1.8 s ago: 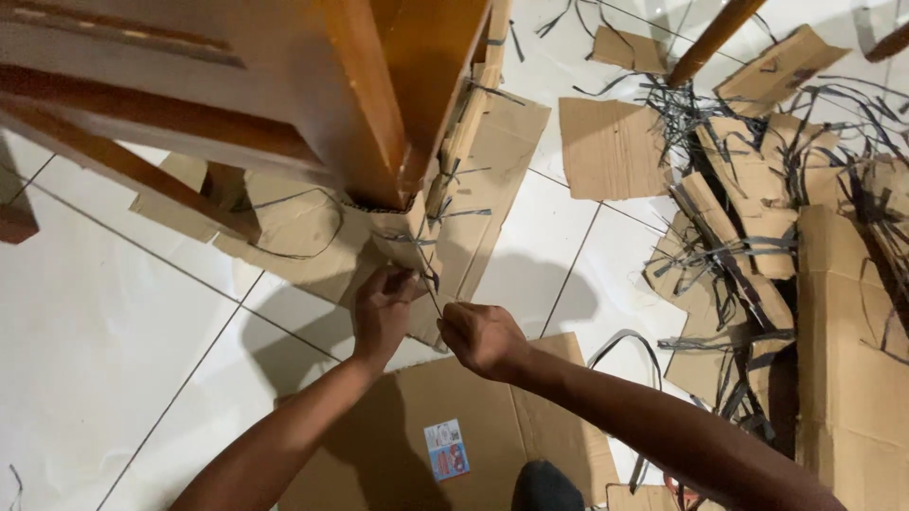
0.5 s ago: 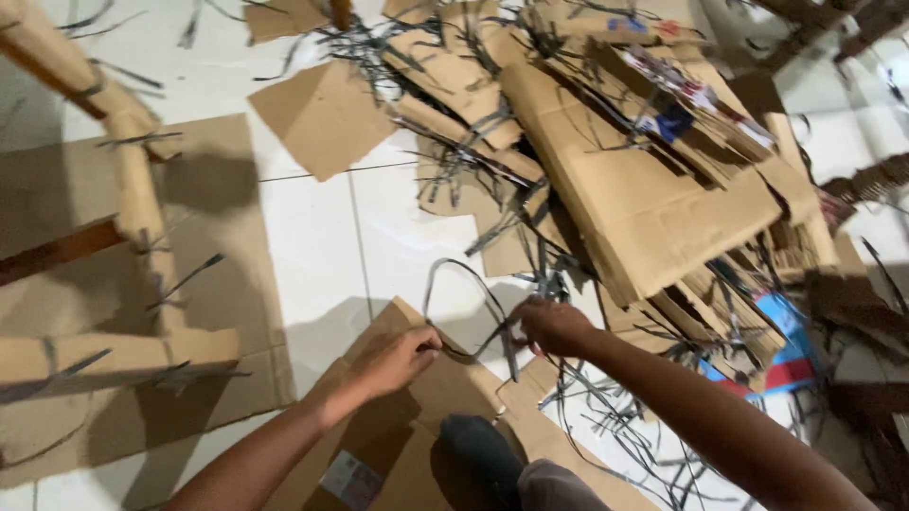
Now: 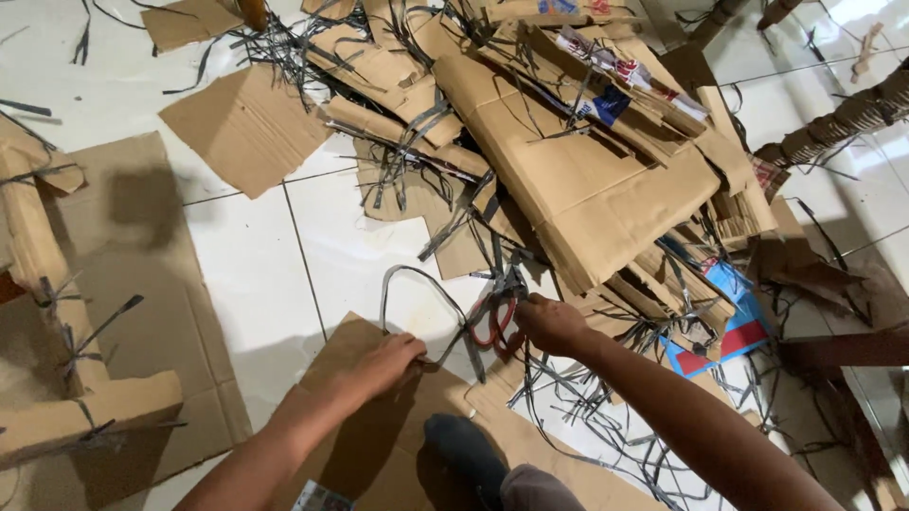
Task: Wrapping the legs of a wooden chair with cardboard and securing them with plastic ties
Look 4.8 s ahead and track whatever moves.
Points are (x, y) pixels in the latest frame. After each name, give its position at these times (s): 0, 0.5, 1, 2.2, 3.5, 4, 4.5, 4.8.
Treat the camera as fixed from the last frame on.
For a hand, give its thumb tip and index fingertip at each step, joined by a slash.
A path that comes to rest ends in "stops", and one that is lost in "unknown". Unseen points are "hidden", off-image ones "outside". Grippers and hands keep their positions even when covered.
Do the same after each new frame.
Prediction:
short black plastic tie: hidden (445, 242) (395, 208) (383, 300) (457, 267) (448, 279) (416, 266) (412, 261)
left hand: (424, 365)/(424, 353) (406, 427)/(415, 401) (361, 387)/(371, 375) (365, 352)/(370, 338) (456, 277)/(457, 271) (434, 291)/(454, 258) (396, 288)/(395, 288) (369, 277)/(371, 283)
right hand: (528, 329)/(525, 321) (469, 279)/(462, 267) (397, 233)/(389, 206) (387, 319)/(380, 310) (538, 155)/(527, 168) (470, 298)/(459, 293) (462, 256)/(466, 258) (463, 249)/(466, 244)

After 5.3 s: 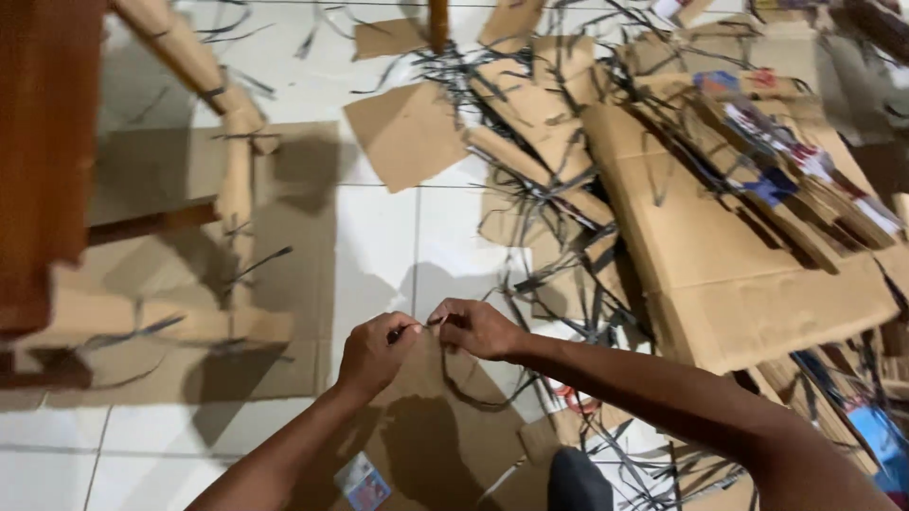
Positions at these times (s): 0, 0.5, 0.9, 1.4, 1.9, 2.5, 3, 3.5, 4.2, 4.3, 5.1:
short black plastic tie: (425, 325) (330, 379) (321, 355) (296, 339) (271, 342) (277, 342) (272, 342) (273, 342) (273, 347) stops
left hand: (416, 330)/(417, 331) (286, 399)/(287, 401) (241, 362)/(244, 361) (280, 343)/(276, 325) (261, 337)/(266, 342) (265, 346)/(274, 344) (254, 334)/(259, 337) (257, 359)/(255, 345) (251, 335)/(263, 354) (259, 334)/(267, 355) (272, 357)/(268, 351)
right hand: (434, 328)/(432, 323) (364, 357)/(370, 356) (344, 340)/(336, 341) (301, 352)/(299, 332) (258, 351)/(260, 312) (268, 348)/(264, 325) (280, 349)/(276, 315) (259, 348)/(265, 325) (278, 355)/(278, 355) (279, 356)/(278, 357) (278, 374)/(283, 373)

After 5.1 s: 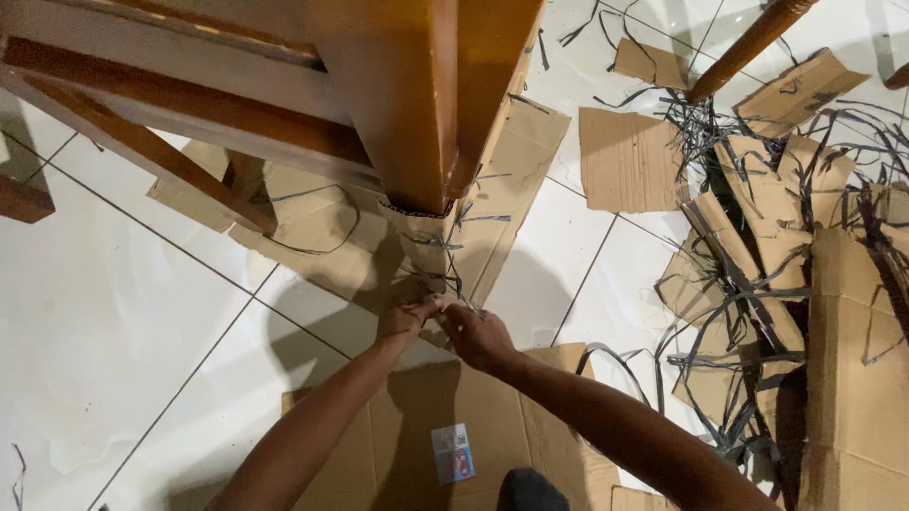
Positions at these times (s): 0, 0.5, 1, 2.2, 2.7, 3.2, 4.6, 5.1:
left hand: (444, 303)/(430, 292) (430, 302)/(435, 299) (431, 294)/(428, 292) (433, 287)/(433, 285) (442, 308)/(440, 304) (439, 301)/(439, 301) (438, 288)/(432, 299) (436, 295)/(427, 299)
right hand: (443, 321)/(443, 321) (441, 291)/(451, 306) (435, 292)/(451, 300) (455, 302)/(456, 304) (455, 306)/(460, 312) (455, 298)/(458, 304) (449, 297)/(448, 298) (444, 289)/(450, 298)

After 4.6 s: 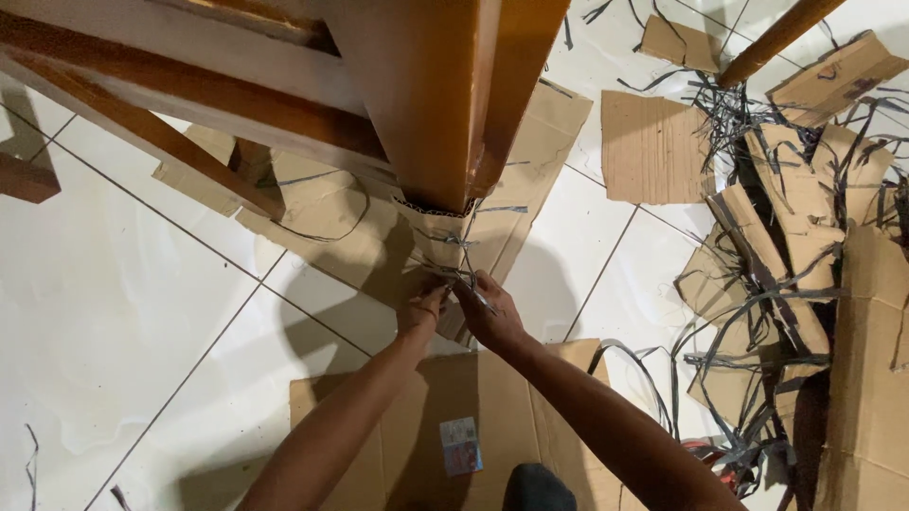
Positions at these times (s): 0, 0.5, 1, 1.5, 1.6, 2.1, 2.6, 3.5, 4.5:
left hand: (449, 280)/(442, 291) (447, 289)/(437, 292) (443, 298)/(441, 285) (446, 305)/(439, 298) (449, 309)/(437, 291) (447, 290)/(444, 291) (456, 289)/(455, 283) (448, 291)/(449, 295) (449, 278)/(444, 281)

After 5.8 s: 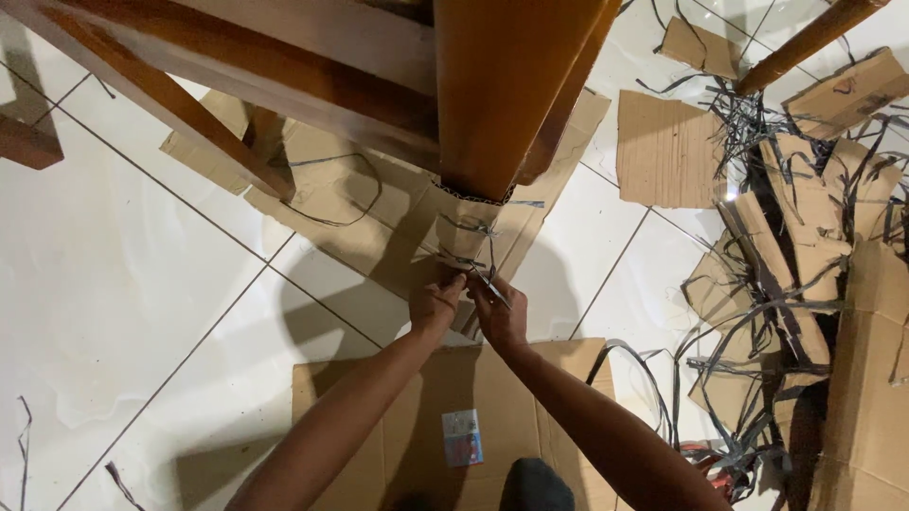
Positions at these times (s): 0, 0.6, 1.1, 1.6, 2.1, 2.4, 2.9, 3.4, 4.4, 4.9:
left hand: (467, 270)/(460, 292) (466, 291)/(468, 282) (459, 286)/(465, 280) (468, 277)/(463, 288) (463, 265)/(455, 273) (463, 278)/(455, 286) (458, 278)/(453, 288) (473, 281)/(470, 291) (450, 272)/(427, 266) (432, 257)/(422, 262)
right hand: (469, 281)/(468, 280) (470, 280)/(469, 277) (466, 281)/(471, 278) (469, 283)/(471, 279) (471, 281)/(474, 284) (473, 281)/(482, 288) (488, 280)/(489, 283) (478, 294)/(485, 299) (499, 266)/(499, 245) (439, 243)/(492, 190)

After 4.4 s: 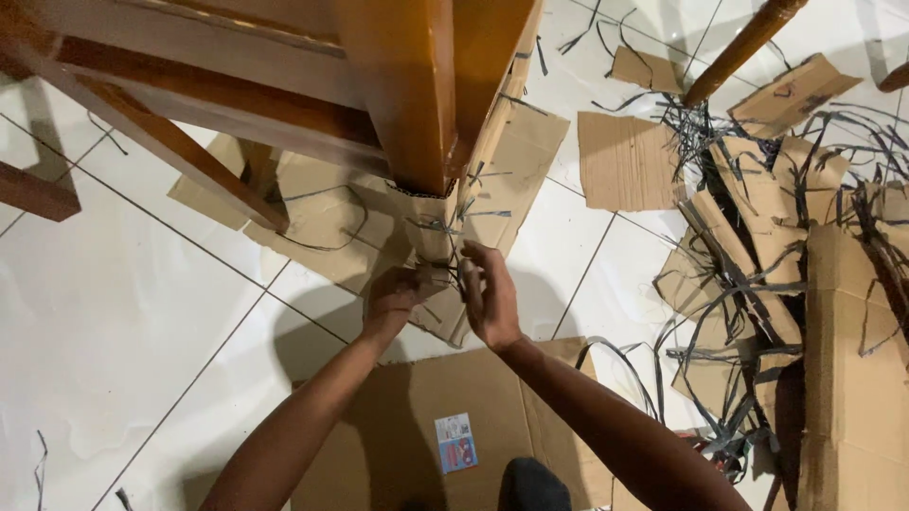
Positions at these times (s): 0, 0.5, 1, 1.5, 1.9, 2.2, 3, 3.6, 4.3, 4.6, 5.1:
wooden chair: (327, 99) (327, 99) (290, 67) (307, 71) (343, 53) (351, 73) (363, 78) (359, 95) stops
large flat cardboard sheet: (376, 220) (376, 220) (376, 220) (376, 220) (363, 187) (372, 205) (357, 227) stops
long thin black plastic tie: (365, 216) (365, 216) (365, 216) (365, 216) (365, 216) (365, 216) (365, 216) (450, 249) (426, 306) (440, 298) (566, 323)
left hand: (430, 277)/(410, 276) (414, 266)/(406, 273) (270, 202)/(230, 207) (204, 152)/(167, 152) (275, 190)/(231, 202) (312, 224)/(288, 217) (404, 253)/(386, 241) (404, 325)/(401, 308) (400, 303)/(416, 319) (368, 295)/(389, 309) (462, 299)/(472, 306)
right hand: (467, 262)/(466, 244) (413, 246)/(454, 195) (404, 243)/(459, 206) (409, 237)/(462, 205) (479, 157)/(506, 138) (510, 139)/(548, 126) (464, 226)/(471, 205) (474, 294)/(468, 293) (461, 322)/(466, 328) (498, 304)/(501, 311) (608, 335)/(611, 340)

